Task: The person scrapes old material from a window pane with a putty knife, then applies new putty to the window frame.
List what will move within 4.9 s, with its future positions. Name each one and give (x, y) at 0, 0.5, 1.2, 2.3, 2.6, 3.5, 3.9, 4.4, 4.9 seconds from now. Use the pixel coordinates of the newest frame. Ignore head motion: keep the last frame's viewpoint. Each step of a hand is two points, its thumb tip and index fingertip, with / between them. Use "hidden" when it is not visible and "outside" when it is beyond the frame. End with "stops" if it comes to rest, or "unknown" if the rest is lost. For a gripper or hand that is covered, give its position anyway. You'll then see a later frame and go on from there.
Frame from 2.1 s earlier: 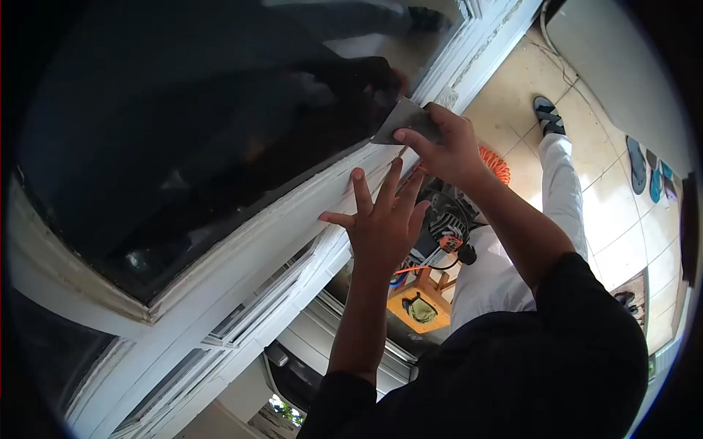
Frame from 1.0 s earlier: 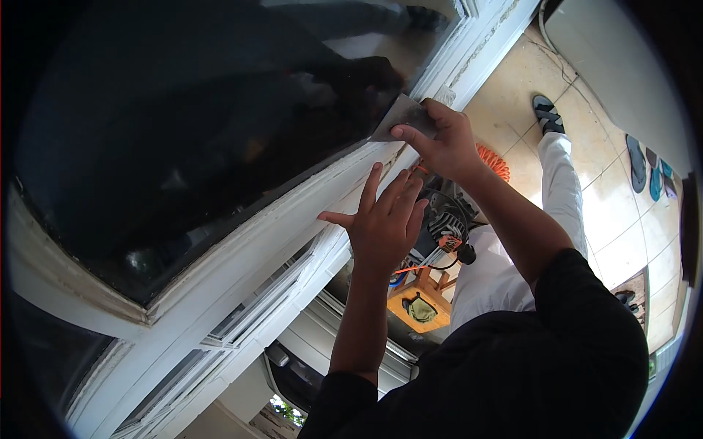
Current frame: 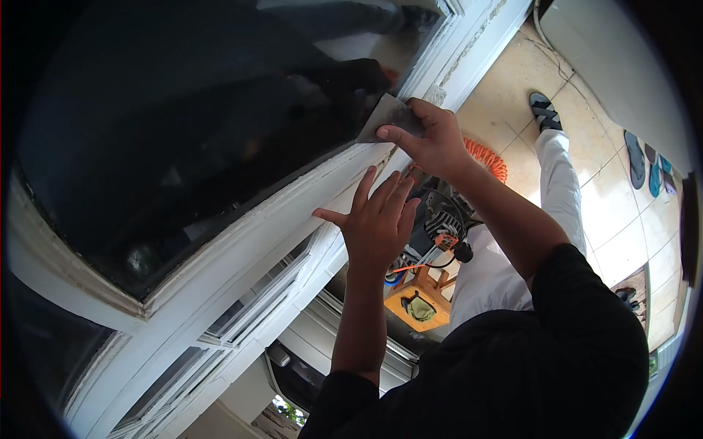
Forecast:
left hand: (415, 201)/(405, 183) (415, 206)/(407, 188) (419, 199)/(403, 176) (369, 199)/(375, 167) stops

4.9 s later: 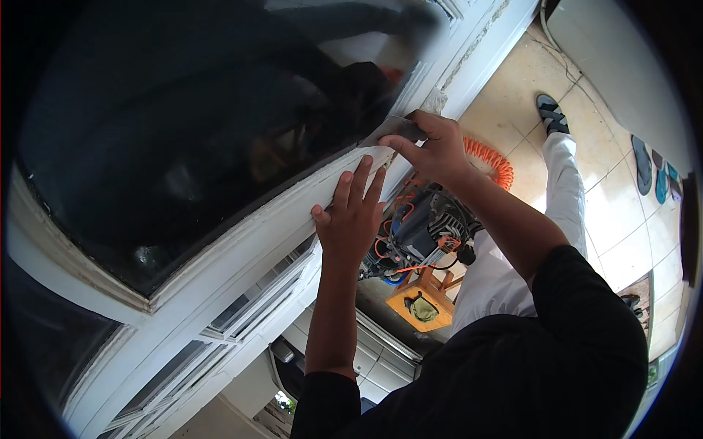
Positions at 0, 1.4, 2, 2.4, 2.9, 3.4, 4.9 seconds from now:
metal putty knife with cream handle: (394, 130) (398, 125) (394, 124) (397, 120) (407, 122) (413, 157) (396, 121)
right hand: (379, 146)/(404, 137) (386, 138)/(404, 130) (386, 139)/(404, 126) (385, 137)/(402, 123) (396, 140)/(414, 132) (400, 172)/(416, 140) (386, 140)/(406, 121)

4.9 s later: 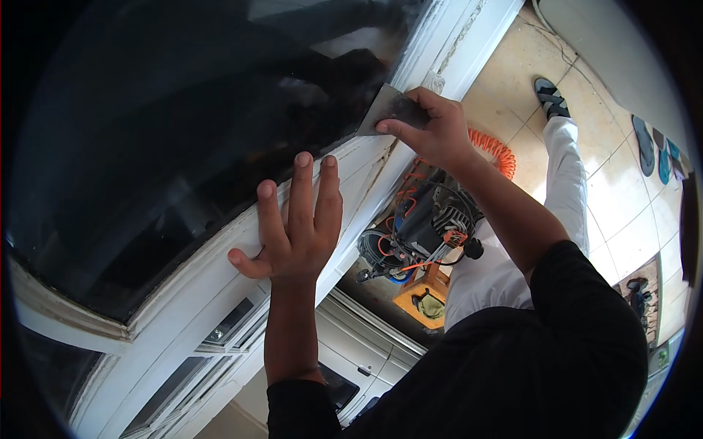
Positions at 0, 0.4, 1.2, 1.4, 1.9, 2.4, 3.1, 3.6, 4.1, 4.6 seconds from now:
metal putty knife with cream handle: (391, 110) (396, 108) (393, 109) (393, 109) (395, 106) (395, 108) (397, 110) (393, 113) (419, 109) (499, 184)
right hand: (381, 130)/(402, 109) (385, 128)/(408, 112) (382, 131)/(401, 114) (382, 131)/(401, 114) (383, 127)/(403, 108) (384, 128)/(406, 109) (385, 130)/(404, 110) (385, 131)/(407, 111) (403, 130)/(420, 117) (508, 206)/(508, 160)

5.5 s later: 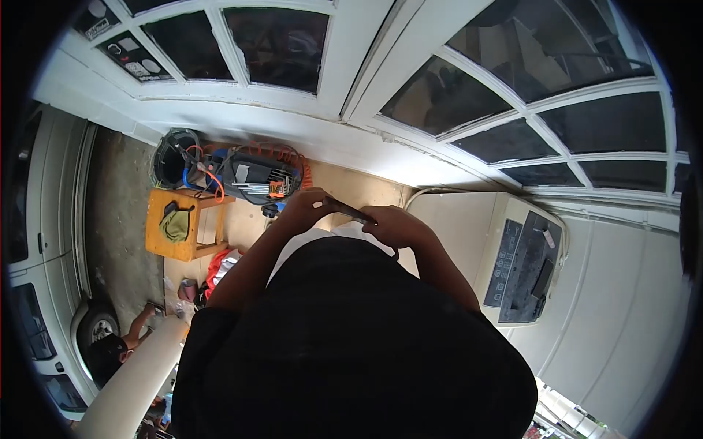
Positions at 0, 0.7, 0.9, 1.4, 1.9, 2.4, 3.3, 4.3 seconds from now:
metal putty knife with cream handle: (349, 211) (413, 199) (432, 200) (410, 130) (406, 121) stops
left hand: (336, 210)/(335, 204) (388, 193)/(388, 185) (404, 202)/(402, 194) (386, 127)/(374, 134) (386, 108)/(392, 117) (385, 108)/(388, 118) stops
right hand: (366, 226)/(364, 217) (437, 217)/(430, 201) (457, 212)/(449, 198) (417, 133)/(414, 126) (402, 125)/(405, 121) (397, 123)/(399, 120) stops

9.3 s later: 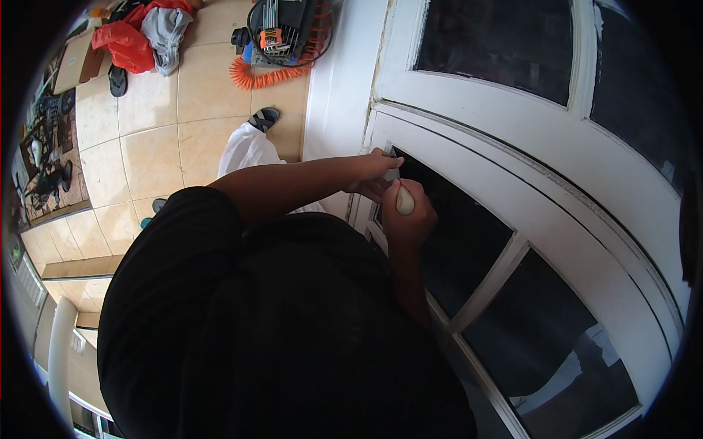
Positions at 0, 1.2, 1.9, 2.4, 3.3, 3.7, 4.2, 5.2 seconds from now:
metal putty knife with cream handle: (399, 185) (398, 189) (400, 188) (414, 199) (403, 185) (401, 184) stops
left hand: (407, 158)/(390, 162) (408, 161)/(393, 166) (409, 162)/(392, 166) (425, 167)/(405, 171) (410, 156)/(393, 160) (408, 156)/(392, 161) stops
right hand: (395, 183)/(402, 180) (396, 185)/(402, 183) (398, 183)/(403, 182) (414, 195)/(420, 195) (399, 182)/(409, 179) (396, 181)/(406, 178) (394, 184)/(401, 181) (394, 187)/(401, 184)

